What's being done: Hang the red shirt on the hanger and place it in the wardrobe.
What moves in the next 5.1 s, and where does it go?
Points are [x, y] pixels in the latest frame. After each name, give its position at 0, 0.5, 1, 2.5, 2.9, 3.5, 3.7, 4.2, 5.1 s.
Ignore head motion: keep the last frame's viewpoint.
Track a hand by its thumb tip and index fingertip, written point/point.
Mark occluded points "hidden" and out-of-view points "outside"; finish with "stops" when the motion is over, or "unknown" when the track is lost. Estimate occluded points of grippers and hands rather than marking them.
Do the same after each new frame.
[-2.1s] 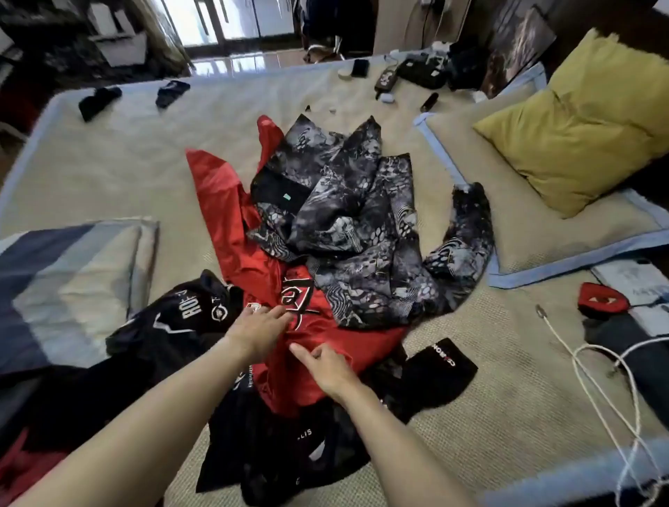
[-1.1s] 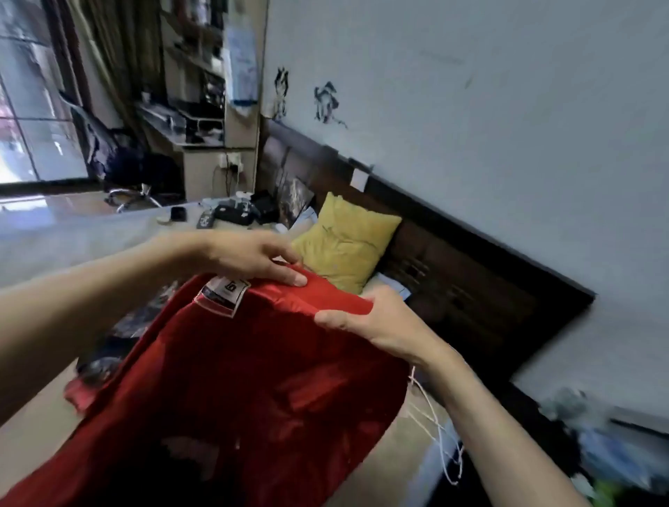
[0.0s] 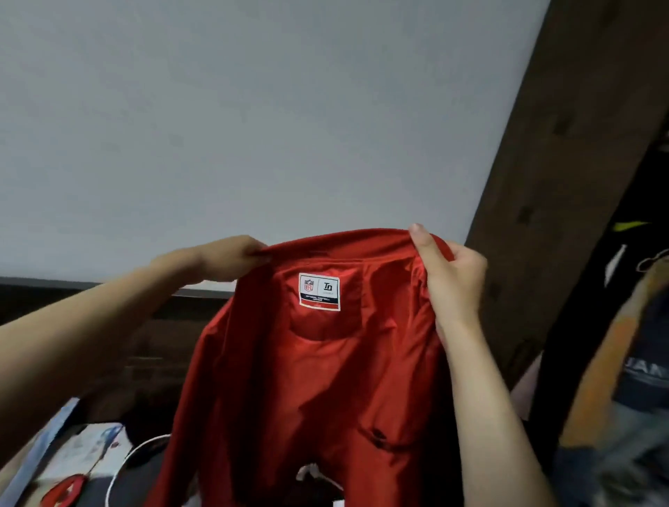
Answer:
red satin jacket: [319, 371] [392, 312] [484, 335] [556, 287] [541, 306] [524, 311] [538, 320] [529, 309] [540, 307]
white plastic hanger: hidden outside outside outside outside [594, 280] [590, 282] [601, 282] [616, 254]
left hand: [267, 256]/[261, 274] [384, 209]/[387, 219] [505, 237]/[488, 251] [647, 246]/[620, 253] [644, 247]/[603, 250] [647, 239]/[617, 254] [656, 245]/[637, 263] [617, 257]/[631, 268] [618, 250]/[596, 251]
right hand: [412, 224]/[439, 271] [520, 232]/[527, 278] [635, 278]/[627, 303] outside outside [616, 306]/[610, 347] [608, 292]/[592, 324] [636, 296]/[602, 313] [575, 335]/[587, 355]

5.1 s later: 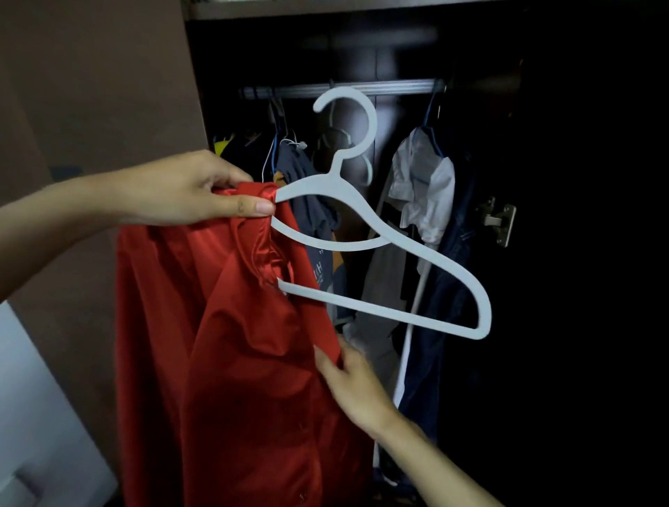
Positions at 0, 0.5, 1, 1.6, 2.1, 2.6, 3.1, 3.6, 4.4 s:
red satin jacket: [240, 355] [227, 365] [274, 356] [337, 370] [301, 376] [294, 376] [278, 371] [301, 373] [289, 381]
white plastic hanger: [334, 235] [303, 227] [251, 238] [323, 132] [308, 250] [296, 246] [306, 235] [331, 228] [322, 219]
left hand: [278, 204]/[255, 223] [238, 202]/[233, 218] [173, 231]/[160, 244] [302, 244]/[273, 275] [256, 253]/[269, 267] [271, 242]/[267, 253] [297, 225]/[245, 246] [286, 291]/[310, 251] [328, 248]/[313, 252]
right hand: [300, 348]/[309, 344] [299, 365]/[304, 366] [352, 191]/[338, 197] [272, 210]/[282, 210] [363, 225]/[367, 239] [331, 227]/[337, 238] [319, 230]/[341, 244] [340, 229]/[346, 233] [335, 225]/[378, 234]

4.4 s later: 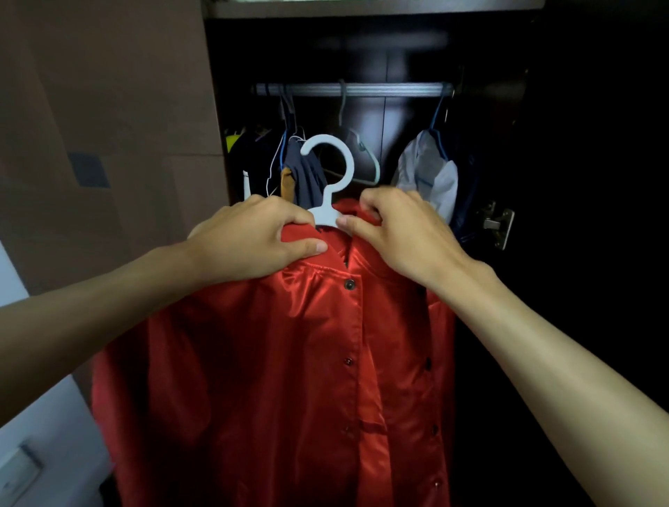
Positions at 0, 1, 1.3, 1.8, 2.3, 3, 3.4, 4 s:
red satin jacket: [287, 366] [275, 374] [256, 380] [239, 385] [243, 393] [247, 390] [248, 389] [294, 396]
white plastic hanger: [326, 214] [306, 231] [301, 236] [295, 233] [301, 239] [301, 240] [308, 235] [351, 249]
left hand: [330, 242]/[316, 245] [311, 257]/[312, 264] [304, 256]/[297, 269] [298, 248]/[286, 264] [305, 252]/[295, 265] [303, 252]/[295, 265] [311, 249]/[303, 261] [330, 287]/[328, 275]
right hand: [338, 221]/[379, 231] [366, 276]/[345, 257] [349, 297]/[322, 294] [329, 311]/[332, 299] [314, 311]/[324, 306] [321, 310]/[333, 305] [327, 304]/[346, 281] [353, 219]/[352, 210]

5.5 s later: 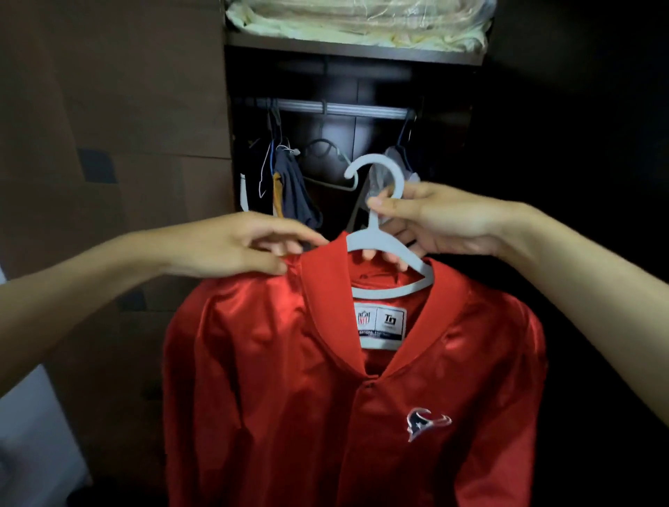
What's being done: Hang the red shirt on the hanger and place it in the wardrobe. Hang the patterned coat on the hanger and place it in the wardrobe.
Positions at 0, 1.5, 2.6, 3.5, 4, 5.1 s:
red satin jacket: [350, 387] [344, 214] [342, 261] stops
white plastic hanger: [376, 251] [350, 123] [355, 135] stops
pale green hanger: [329, 164] [314, 151] [328, 167] stops
left hand: [292, 275]/[318, 251] [316, 172]/[310, 172] [369, 196]/[368, 191] unknown
right hand: [366, 207]/[374, 224] [361, 100]/[344, 126] [394, 200]/[386, 202] unknown

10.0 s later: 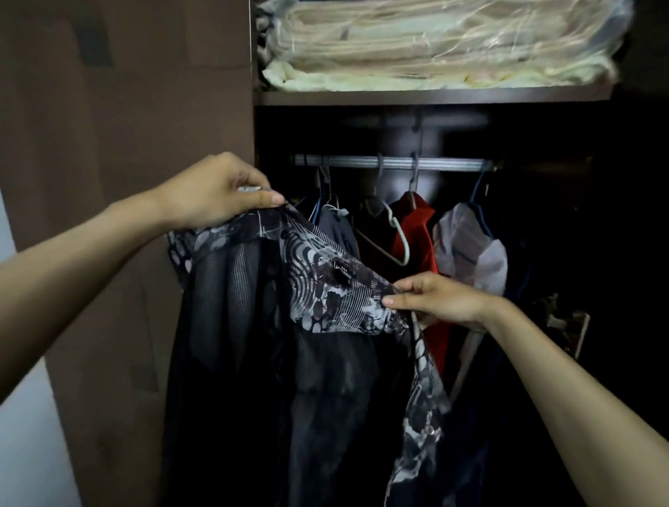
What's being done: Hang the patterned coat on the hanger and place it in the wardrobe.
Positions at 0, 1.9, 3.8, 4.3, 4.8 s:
black and grey patterned coat: [298, 361] [281, 398] [204, 362] [226, 381] [280, 381]
pale green hanger: [384, 230] [363, 408] hidden hidden [271, 268]
left hand: [290, 197]/[270, 213] [344, 190]/[322, 197] unknown
right hand: [383, 301]/[390, 316] [403, 398]/[381, 425] [317, 388]/[336, 374] [365, 363]/[358, 354] [436, 309]/[437, 286]

